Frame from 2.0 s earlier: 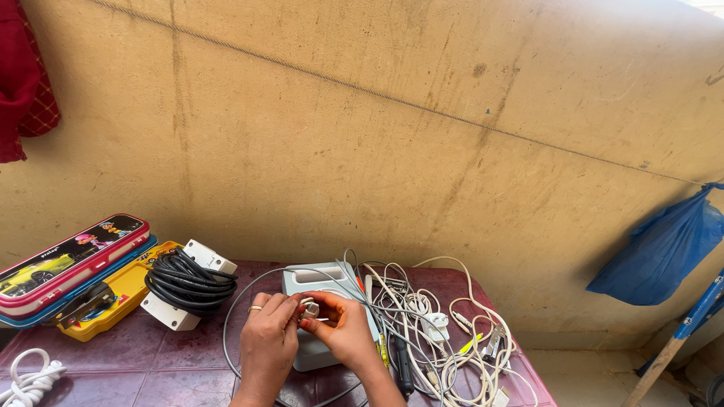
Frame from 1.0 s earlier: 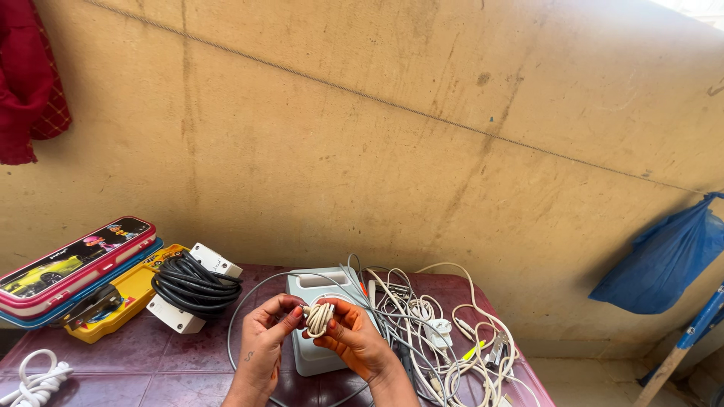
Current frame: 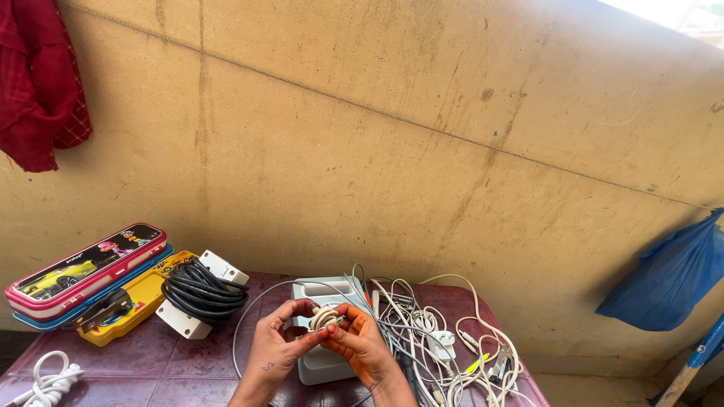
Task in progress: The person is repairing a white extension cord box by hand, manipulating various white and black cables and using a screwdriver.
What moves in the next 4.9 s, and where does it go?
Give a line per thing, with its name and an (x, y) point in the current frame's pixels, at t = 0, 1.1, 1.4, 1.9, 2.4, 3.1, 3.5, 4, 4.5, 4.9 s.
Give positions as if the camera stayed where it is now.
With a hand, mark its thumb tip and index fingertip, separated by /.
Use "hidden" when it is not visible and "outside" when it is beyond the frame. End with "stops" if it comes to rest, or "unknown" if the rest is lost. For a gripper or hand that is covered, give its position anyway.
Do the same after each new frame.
coiled beige cable: (325, 320) (220, 332) (99, 373) (84, 389) (116, 357) (132, 346) (132, 353) (56, 376) (96, 405) (68, 405)
left hand: (326, 332)/(319, 309) (206, 319)/(177, 302) (101, 358)/(65, 343) (82, 339)/(54, 314) (96, 335)/(84, 300) (104, 334)/(108, 296) (103, 328)/(112, 301) (55, 348)/(25, 333) (87, 352)/(60, 350) (68, 345)/(46, 342)
right hand: (330, 325)/(328, 314) (353, 326)/(348, 305) (353, 326)/(347, 307) (345, 325)/(340, 305) stops

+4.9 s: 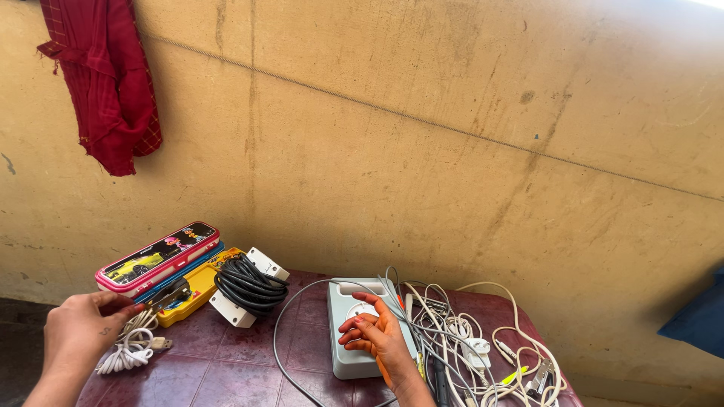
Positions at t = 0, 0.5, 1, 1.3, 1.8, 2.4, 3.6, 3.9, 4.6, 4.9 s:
white USB cable: (457, 328) (457, 328) (457, 328) (457, 328) (457, 328) (448, 290) (447, 298) (446, 294) (444, 283) (440, 283)
left hand: (139, 309)/(124, 305) (196, 281)/(187, 278) (341, 313)/(339, 307) (350, 317)/(346, 310) (352, 321)/(353, 315) (361, 323)/(362, 319) (365, 320)/(365, 318) stops
right hand: (355, 316)/(353, 298) (350, 316)/(348, 294) (346, 315)/(345, 297) (392, 289)/(391, 283) (446, 306)/(456, 299) (456, 313)/(463, 320) (447, 328)/(468, 321) (441, 328)/(461, 330) (452, 314)/(466, 306) (455, 314)/(462, 308)

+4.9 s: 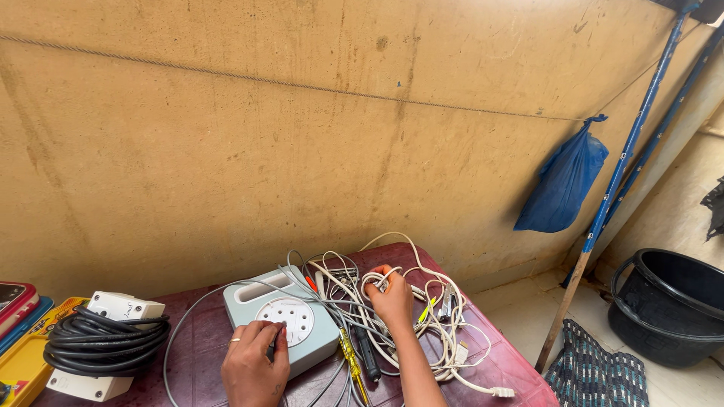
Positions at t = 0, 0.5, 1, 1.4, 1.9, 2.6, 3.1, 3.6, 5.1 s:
white USB cable: (373, 283) (367, 275) (329, 304) (271, 327) (235, 348) (323, 297) (281, 343) (280, 342) (305, 296)
left hand: (283, 330)/(280, 328) (282, 331)/(279, 330) (314, 347)/(298, 310) (252, 331)/(239, 310) (241, 332)/(224, 338) (220, 328)/(207, 331) (224, 327)/(220, 330) (220, 322)/(212, 334) (243, 325)/(246, 319)
right hand: (369, 284)/(373, 276) (368, 271)/(381, 277) (313, 291)/(335, 301) (293, 340)/(294, 323) (264, 375)/(257, 337) (421, 264)/(418, 267) (364, 267)/(370, 256) (292, 332)/(294, 325) (373, 261)/(356, 271)

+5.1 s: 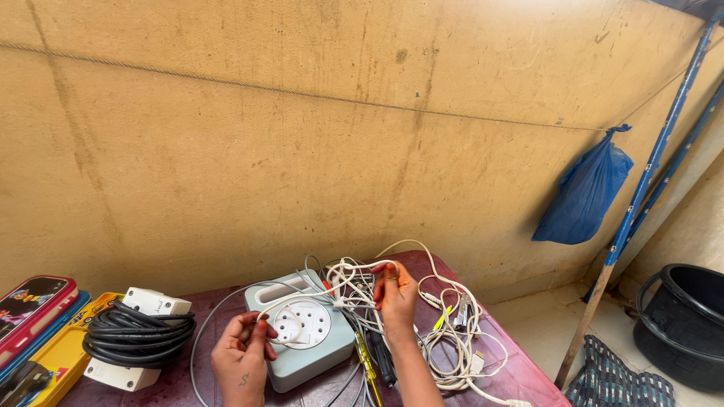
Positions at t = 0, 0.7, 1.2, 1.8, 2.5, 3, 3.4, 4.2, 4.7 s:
white USB cable: (328, 291) (340, 277) (290, 316) (264, 319) (250, 306) (246, 302) (240, 298) (229, 313) (228, 318)
left hand: (264, 321)/(267, 315) (241, 324)/(244, 321) (288, 332)/(278, 299) (219, 328)/(221, 324) (302, 333)/(290, 306) (272, 332)/(270, 320) (277, 335)/(275, 329) (271, 338)/(281, 312) (289, 341)/(286, 325)
right hand: (389, 264)/(373, 273) (444, 262)/(430, 264) (298, 321)/(293, 315) (336, 291)/(345, 283) (306, 313)/(300, 292) (311, 300)/(320, 298) (321, 297)/(323, 288) (314, 299)/(310, 297) (306, 309)/(297, 303)

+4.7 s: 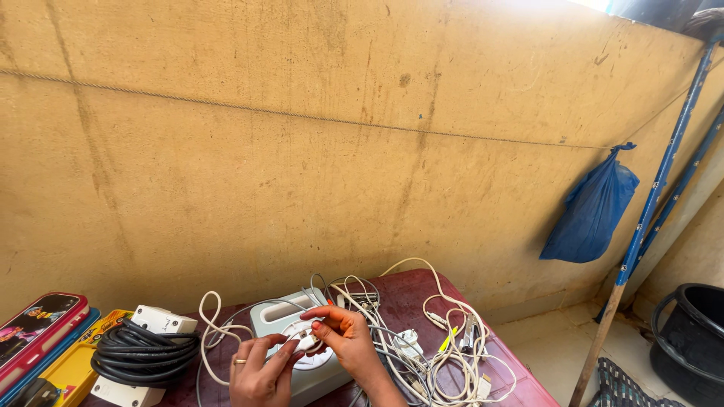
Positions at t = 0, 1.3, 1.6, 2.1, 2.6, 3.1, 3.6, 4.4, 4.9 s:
white USB cable: (238, 332) (261, 366) (310, 278) (374, 311) (360, 331) (378, 336) (384, 331) stops
left hand: (297, 355)/(294, 339) (331, 381)/(332, 365) (319, 379)/(327, 359) (291, 343)/(286, 343) (274, 338)/(264, 336) (270, 342)/(250, 343) (277, 344)/(269, 335) (282, 343)/(275, 329) (275, 338)/(272, 342)
right hand: (313, 324)/(305, 318) (310, 342)/(292, 352) (346, 313)/(354, 272) (420, 283)/(436, 264) (405, 295)/(429, 279) (268, 391)/(262, 331) (289, 366)/(285, 329) (296, 346)/(288, 322) (293, 344)/(287, 333)

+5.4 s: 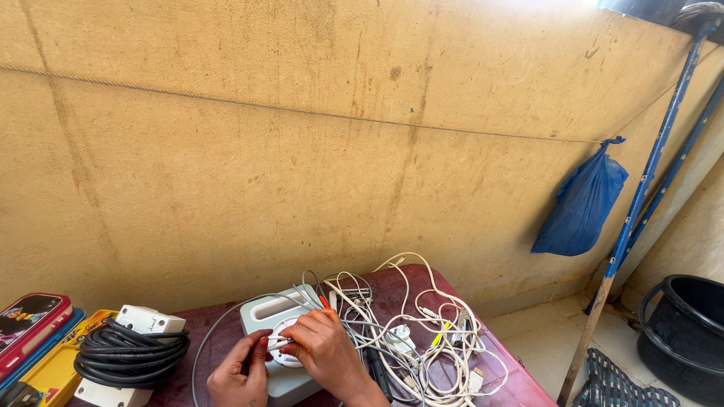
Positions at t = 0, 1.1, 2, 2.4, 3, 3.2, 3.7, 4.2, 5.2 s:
white USB cable: (379, 326) (365, 318) (299, 349) (287, 337) (271, 336) (273, 337) (289, 343) (298, 341) (301, 339)
left hand: (265, 340)/(266, 332) (262, 342)/(256, 331) (278, 362)/(292, 344) (289, 351)/(285, 342) (256, 351)/(255, 349) (254, 360)/(257, 351) (273, 356)/(282, 338) (274, 355)/(290, 334) (297, 350)/(294, 334)
right hand: (282, 352)/(286, 338) (284, 353)/(292, 345) (295, 341)/(300, 332) (296, 341)/(304, 340) (287, 356)/(294, 359) (285, 354)/(294, 357) (295, 346)/(303, 333) (303, 344)/(300, 331) (301, 337)/(304, 338)

